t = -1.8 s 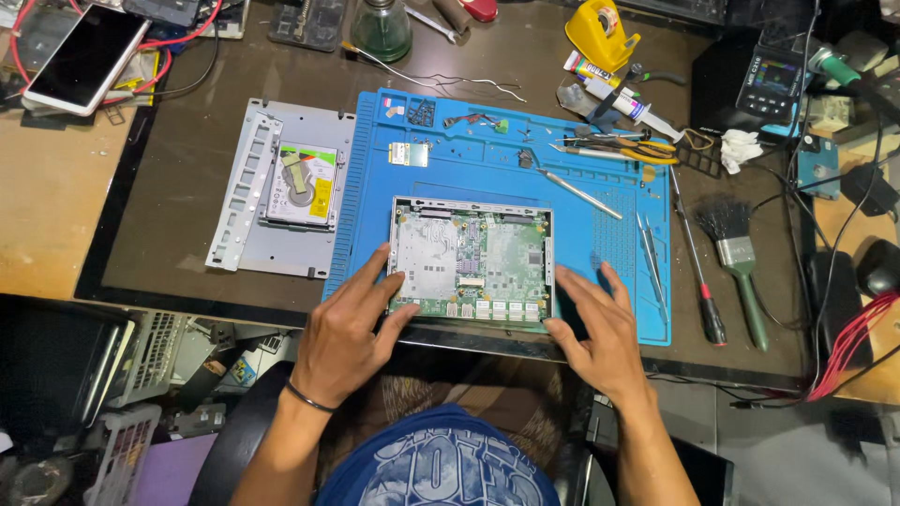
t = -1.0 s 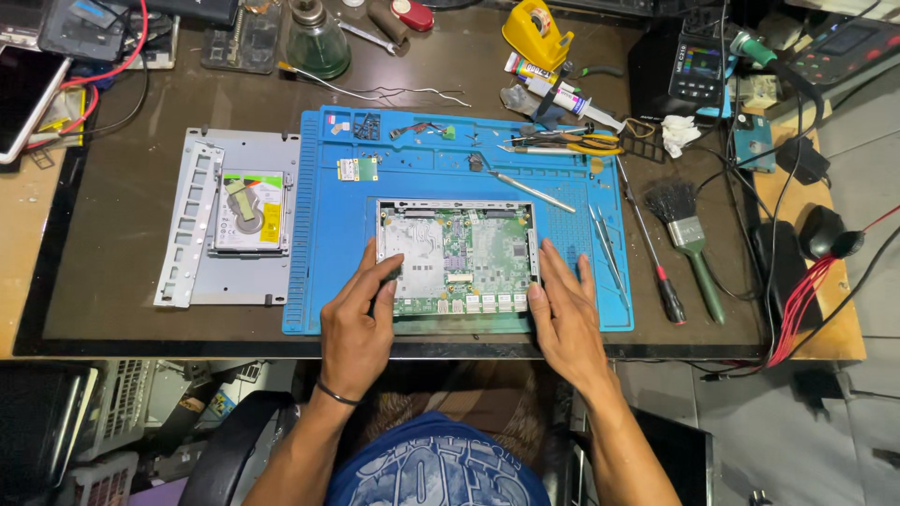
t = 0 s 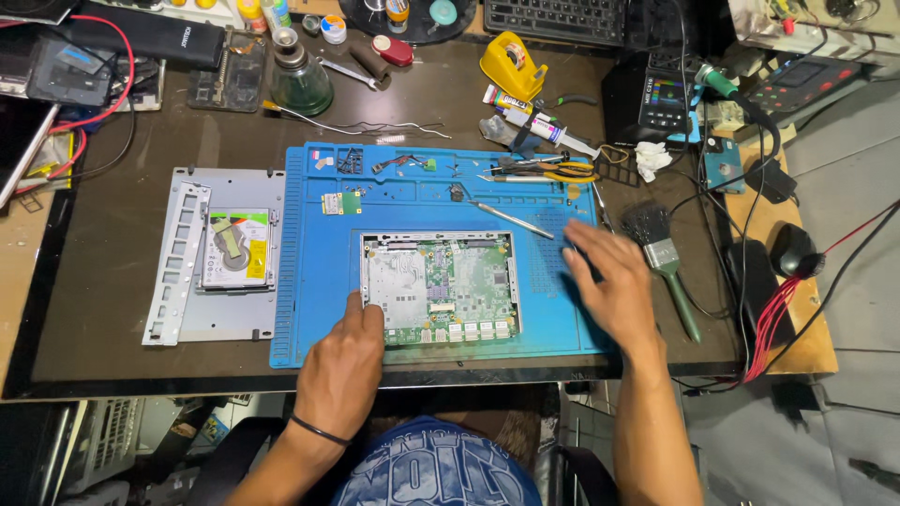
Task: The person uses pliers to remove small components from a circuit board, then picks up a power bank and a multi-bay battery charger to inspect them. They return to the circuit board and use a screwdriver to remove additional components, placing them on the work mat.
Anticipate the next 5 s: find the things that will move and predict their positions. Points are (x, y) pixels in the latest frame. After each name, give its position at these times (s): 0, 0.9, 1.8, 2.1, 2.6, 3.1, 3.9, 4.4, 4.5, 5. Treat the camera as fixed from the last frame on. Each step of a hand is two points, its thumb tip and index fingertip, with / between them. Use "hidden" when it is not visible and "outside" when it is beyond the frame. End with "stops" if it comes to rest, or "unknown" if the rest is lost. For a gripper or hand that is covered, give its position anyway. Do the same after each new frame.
yellow-handled pliers: (561, 170) (545, 169) (582, 228) (527, 341) (467, 377) (462, 373) (449, 361) (474, 369) (469, 370) (434, 374)
left hand: (352, 339)/(367, 336) (373, 328)/(367, 335) (383, 324)/(385, 311) (432, 325)/(432, 315) (431, 325)/(432, 321) (444, 335)/(435, 321) (416, 324)/(438, 316) (422, 321)/(435, 314) (427, 322)/(429, 318) (402, 319)/(424, 319)
right hand: (565, 257)/(563, 231) (556, 179)/(550, 168) (611, 226)/(601, 225) (523, 353)/(509, 319) (480, 369)/(448, 365) (479, 365)/(439, 361) (461, 356)/(436, 371) (481, 347)/(454, 372) (482, 353)/(446, 370) (450, 358)/(412, 369)

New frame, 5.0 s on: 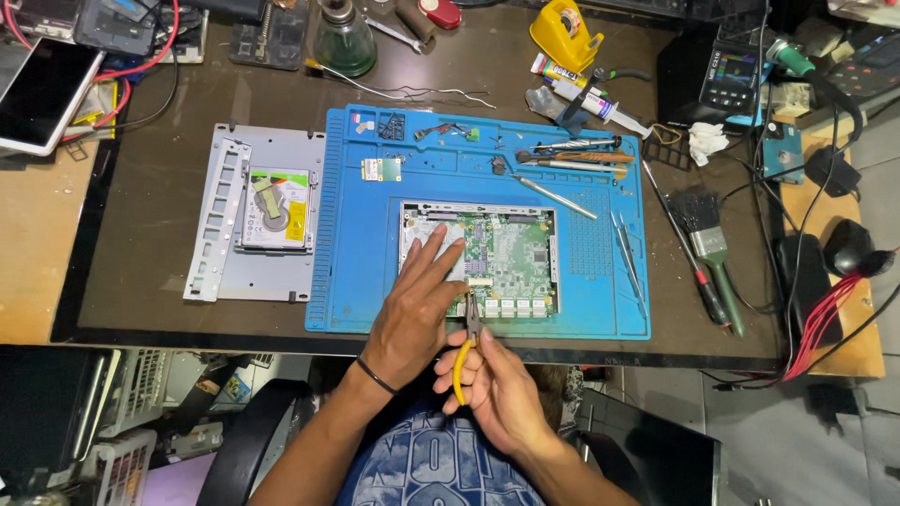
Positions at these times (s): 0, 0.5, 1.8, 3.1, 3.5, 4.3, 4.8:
yellow-handled pliers: (468, 349) (498, 332) (493, 376) (530, 340) (532, 338) (494, 290) (487, 272)
left hand: (441, 291)/(464, 292) (439, 290)/(468, 287) (472, 284)/(460, 292) (522, 318)/(537, 309) (506, 302)/(524, 299) (409, 246)/(410, 205) (408, 251)/(413, 215)
right hand: (486, 334)/(446, 341) (500, 319)/(492, 346) (503, 364)/(472, 383) (547, 343)/(517, 327) (550, 332)/(524, 328) (511, 286)/(473, 279) (500, 265)/(468, 263)

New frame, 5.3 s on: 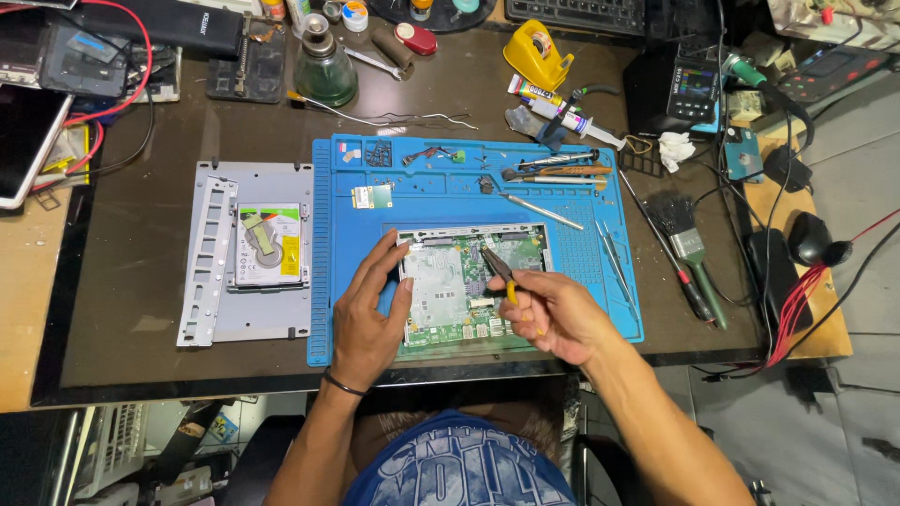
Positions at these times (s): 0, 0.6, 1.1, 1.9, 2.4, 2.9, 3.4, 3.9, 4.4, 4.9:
yellow-handled pliers: (506, 281) (473, 296) (492, 281) (486, 298) (424, 296) (420, 286) (427, 285) (440, 285) (427, 377) (421, 378)
left hand: (406, 281)/(408, 247) (407, 280)/(409, 248) (406, 281)/(406, 245) (405, 284)/(393, 241) (393, 288)/(384, 241) (381, 293)/(381, 241) (392, 292)/(385, 242) stops
right hand: (519, 271)/(494, 284) (486, 288)/(453, 289) (500, 271)/(482, 283) (496, 284)/(471, 292) (433, 284)/(406, 293) (428, 271)/(412, 283) (433, 268)/(410, 283) (446, 264)/(424, 273) (429, 365)/(405, 373) (425, 363)/(404, 372)

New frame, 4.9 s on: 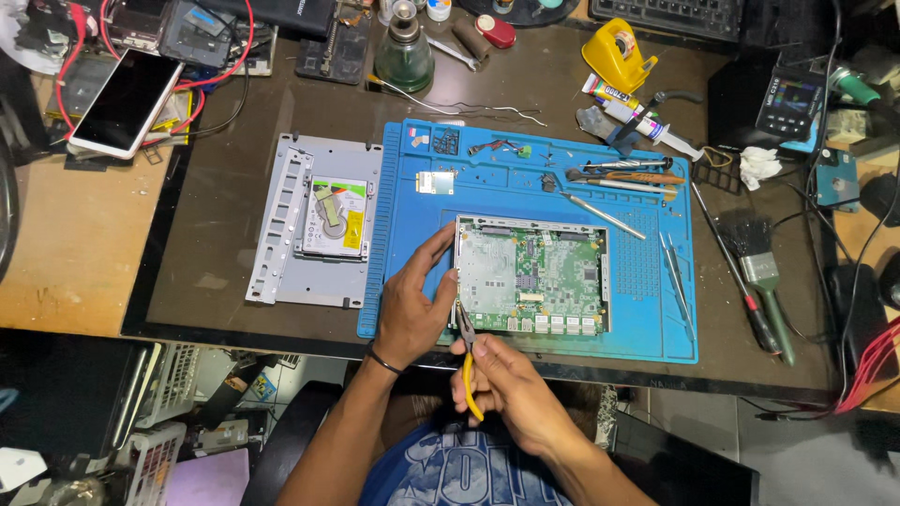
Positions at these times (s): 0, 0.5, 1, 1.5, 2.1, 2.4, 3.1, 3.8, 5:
yellow-handled pliers: (468, 360) (478, 355) (486, 357) (647, 290) hidden hidden hidden hidden hidden
dark gray screwdriver case sleeve: (284, 11) (284, 11) (284, 11) (284, 11) (284, 11) (284, 11) outside outside (581, 292)
left hand: (451, 273)/(451, 227) (453, 271)/(453, 226) (456, 273)/(455, 228) (452, 275)/(455, 236) (452, 302)/(461, 275) (448, 311)/(459, 290) (459, 282)/(464, 256) (448, 295)/(458, 273) (510, 290)/(506, 270)
right hand: (474, 346)/(452, 353) (486, 338)/(456, 345) (493, 334)/(464, 345) (638, 307)/(643, 278) (620, 281)/(621, 256) (458, 171)/(452, 135) (306, 11)/outside (325, 41)/outside (617, 288)/(626, 252)

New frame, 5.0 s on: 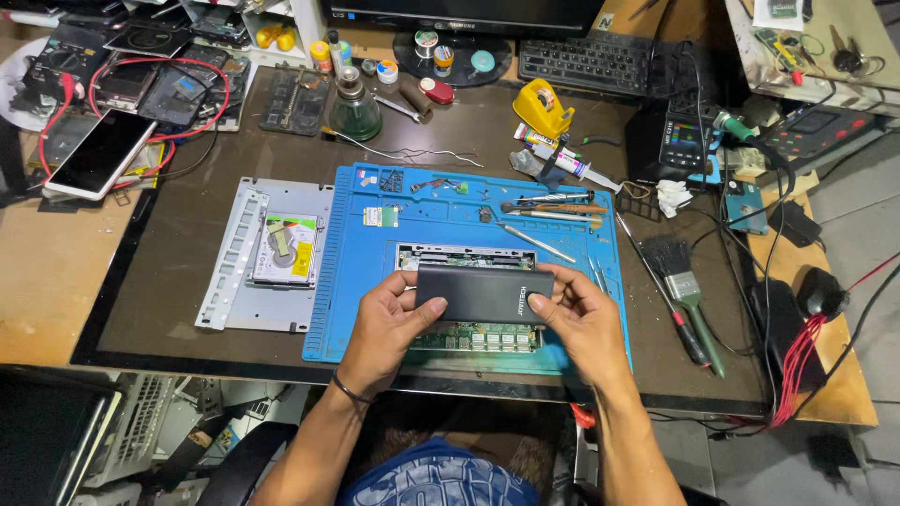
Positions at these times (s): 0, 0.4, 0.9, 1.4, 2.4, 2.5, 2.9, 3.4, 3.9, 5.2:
dark gray screwdriver case sleeve: (484, 294) (472, 290) (474, 243) (485, 175) (352, 206) (343, 205) (333, 200) (400, 152) (419, 160) (494, 128)
screwdriver bit tray: hidden hidden (531, 290) (543, 208) (420, 219) (410, 215) (404, 211) (441, 211) (398, 219) (453, 178)
left hand: (436, 303)/(435, 286) (427, 275)/(423, 259) (439, 220)/(431, 212) (453, 154)/(443, 151) (311, 194)/(308, 204) (301, 194)/(300, 205) (292, 188)/(292, 197) (388, 113)/(371, 113) (422, 155)/(422, 146) (441, 155)/(447, 180)
right hand: (536, 299)/(544, 268) (525, 312)/(531, 288) (534, 274)/(524, 261) (578, 193)/(519, 203) (492, 203)/(500, 198) (475, 192)/(483, 188) (458, 168)/(459, 164) (419, 158)/(416, 132) (422, 172)/(440, 162) (525, 99)/(538, 97)

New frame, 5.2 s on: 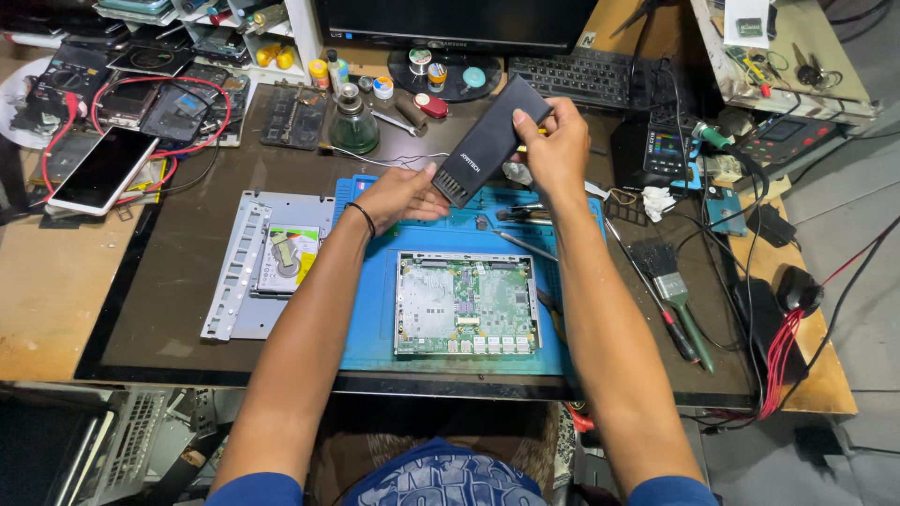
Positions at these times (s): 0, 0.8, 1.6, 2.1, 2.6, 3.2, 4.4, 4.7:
dark gray screwdriver case sleeve: (491, 139) (474, 148) (474, 146) (463, 142) (440, 113) (473, 175) (461, 140) (462, 148)
screwdriver bit tray: (450, 187) (444, 200) (441, 195) (450, 199) (436, 180) (401, 201) (404, 226) (408, 226)
left hand: (439, 165)/(444, 189) (462, 137)/(473, 127) (467, 166)/(469, 145) (458, 154)/(456, 145) (439, 128)/(434, 120) (395, 180)/(405, 170) (356, 207)/(374, 206) (356, 204)/(383, 205)
right hand: (518, 112)/(530, 109) (499, 124)/(511, 118) (503, 122)/(520, 105) (488, 145)/(484, 125) (485, 145)/(477, 135) (498, 173)/(511, 170) (492, 125)/(505, 118) (487, 146)/(503, 134)

